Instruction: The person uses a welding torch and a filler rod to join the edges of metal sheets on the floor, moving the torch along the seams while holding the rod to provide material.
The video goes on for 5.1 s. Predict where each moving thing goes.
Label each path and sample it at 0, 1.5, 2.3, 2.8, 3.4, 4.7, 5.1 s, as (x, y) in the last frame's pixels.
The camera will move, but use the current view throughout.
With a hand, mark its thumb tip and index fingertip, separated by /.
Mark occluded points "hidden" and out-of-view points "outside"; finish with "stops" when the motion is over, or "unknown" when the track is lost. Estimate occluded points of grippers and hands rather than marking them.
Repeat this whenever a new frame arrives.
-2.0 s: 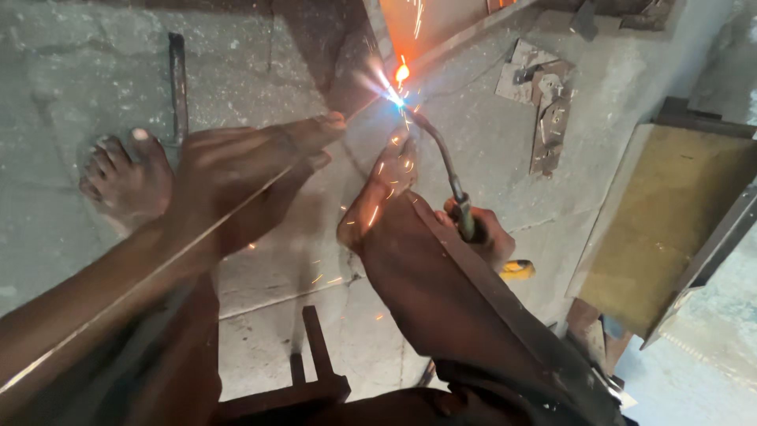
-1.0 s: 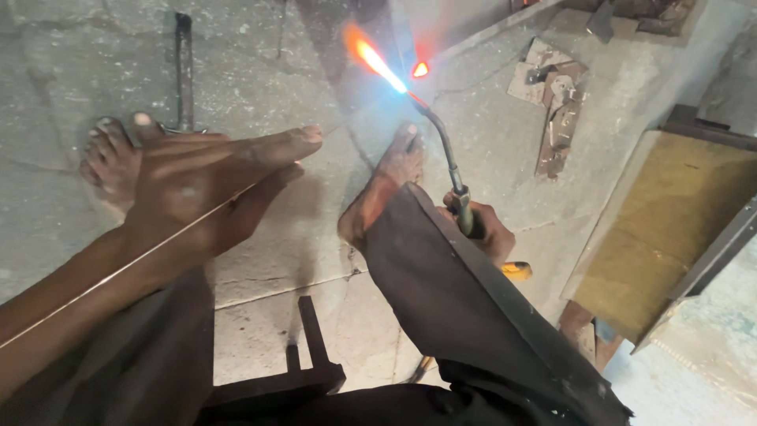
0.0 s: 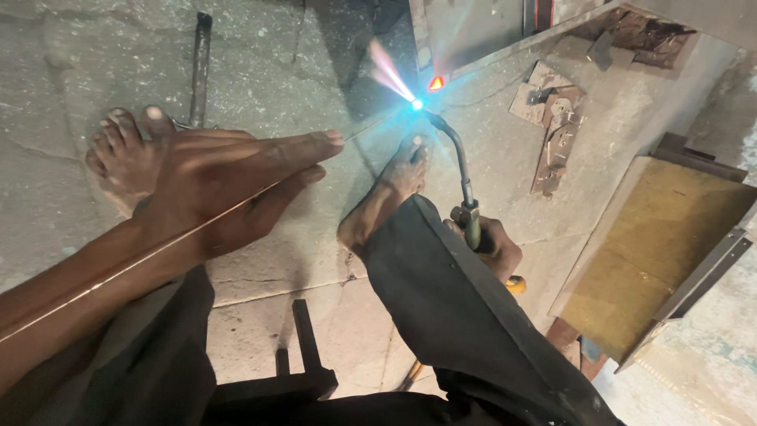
thin filler rod: (207, 224) (207, 224) (224, 220) (226, 221) (229, 221) (198, 229) (215, 220)
right hand: (449, 221)/(464, 216) (448, 225)/(466, 210) (461, 215)/(472, 207) (462, 214)/(472, 208) (462, 211)/(471, 205) (446, 222)/(463, 206) (450, 218)/(471, 204)

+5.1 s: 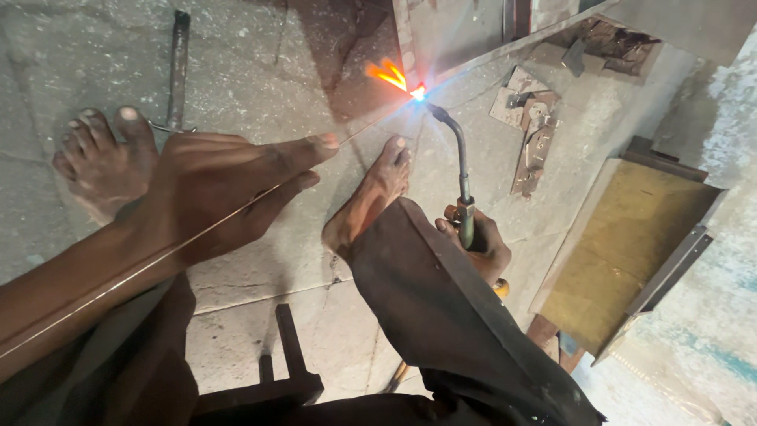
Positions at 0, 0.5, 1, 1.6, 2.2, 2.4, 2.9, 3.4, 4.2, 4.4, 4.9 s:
thin filler rod: (213, 226) (219, 225) (222, 226) (224, 223) (226, 214) (224, 215) (222, 216) (224, 216) (221, 222) (221, 220) (221, 216)

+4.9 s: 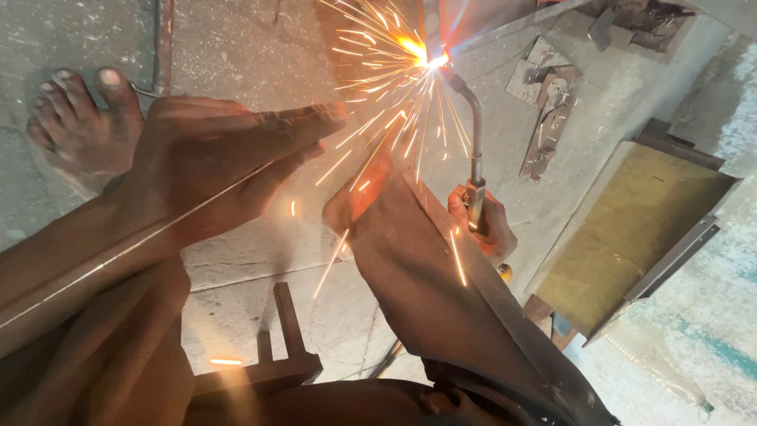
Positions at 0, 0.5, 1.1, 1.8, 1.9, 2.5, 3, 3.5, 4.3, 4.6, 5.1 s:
left hand: (315, 159)/(334, 120) (315, 155)/(335, 119) (319, 157)/(339, 118) (319, 151)/(340, 116) (320, 151)/(341, 114) (321, 150)/(341, 113) (320, 149)/(341, 111) (320, 148)/(339, 116) (322, 147)/(343, 110) (325, 145)/(341, 110) (326, 141)/(338, 109)

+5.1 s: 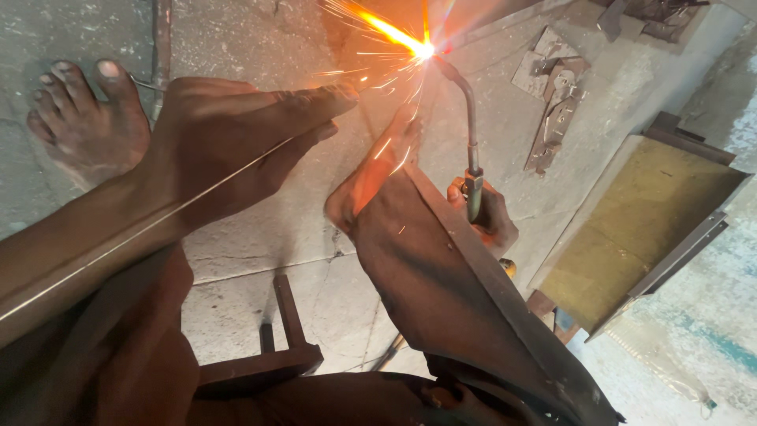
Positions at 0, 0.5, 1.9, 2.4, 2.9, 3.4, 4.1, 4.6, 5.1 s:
gas welding torch: (473, 167) (477, 168) (589, 143) (492, 144) (490, 129) (476, 134) (472, 135) stops
thin filler rod: (218, 185) (197, 166) hidden hidden outside outside outside (3, 3) outside
ribbed sheet metal panel: (478, 12) (478, 12) outside hidden hidden hidden hidden hidden hidden
left hand: (330, 134)/(343, 102) (325, 118)/(325, 92) outside unknown
right hand: (456, 186)/(468, 179) (459, 187)/(470, 181) (543, 200)/(546, 182) (481, 192)/(484, 181) (479, 180)/(483, 170) (466, 180)/(474, 166) (462, 177)/(470, 158) stops

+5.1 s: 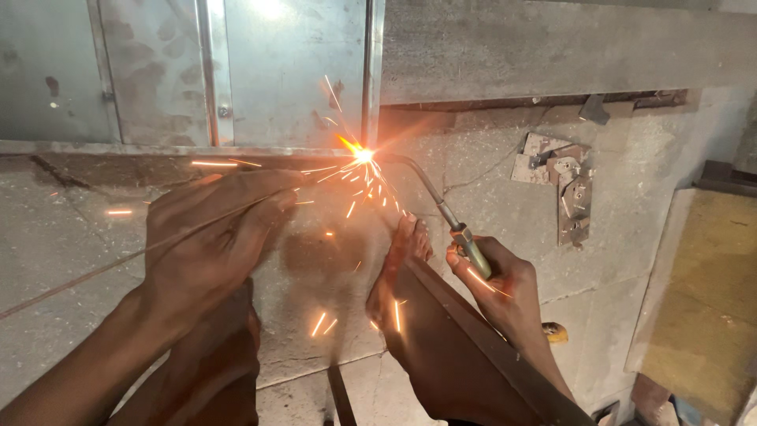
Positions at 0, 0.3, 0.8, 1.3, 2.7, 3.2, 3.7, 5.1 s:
thin filler rod: (183, 233) (185, 232) (188, 230) (191, 228) (189, 226) (179, 228) (184, 229) (186, 192)
left hand: (287, 201)/(292, 183) (286, 198)/(292, 180) (291, 195)/(294, 191) (292, 195)/(297, 180) (294, 194)/(303, 181) (293, 189)/(300, 178) (291, 192)/(299, 181) (257, 183)/(255, 186)

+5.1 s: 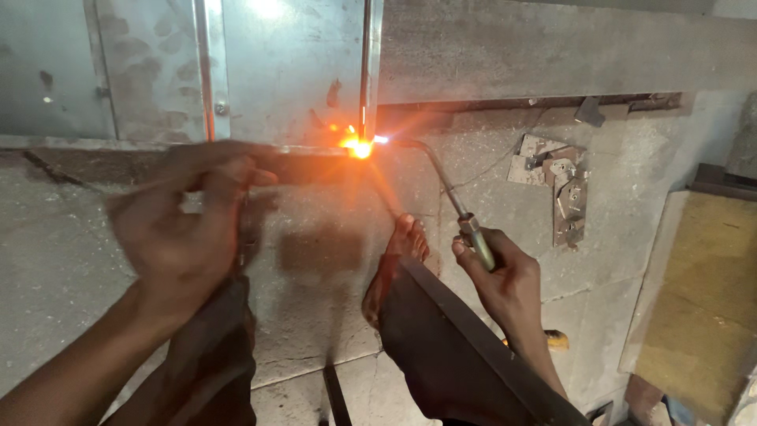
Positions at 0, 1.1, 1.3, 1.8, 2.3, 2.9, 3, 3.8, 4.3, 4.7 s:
gas welding torch: (462, 213) (415, 191) (413, 190) (412, 202) (407, 196) (403, 200) stops
thin filler rod: (195, 178) (142, 305) (147, 299) (184, 300) (202, 298) (204, 294) (206, 293) (201, 293) (204, 294) (210, 293)
left hand: (265, 171)/(263, 174) (232, 222)/(231, 205) (238, 222)/(236, 202) (249, 224)/(246, 205) (262, 225)/(258, 207) (262, 226)/(259, 205) (261, 226)/(259, 206) (252, 223)/(256, 202) (263, 228)/(256, 206) (261, 225)/(261, 202)
right hand: (457, 246)/(466, 232) (413, 229)/(421, 213) (411, 229)/(419, 210) (413, 234)/(419, 214) (407, 227)/(413, 207) (403, 230)/(409, 217) stops

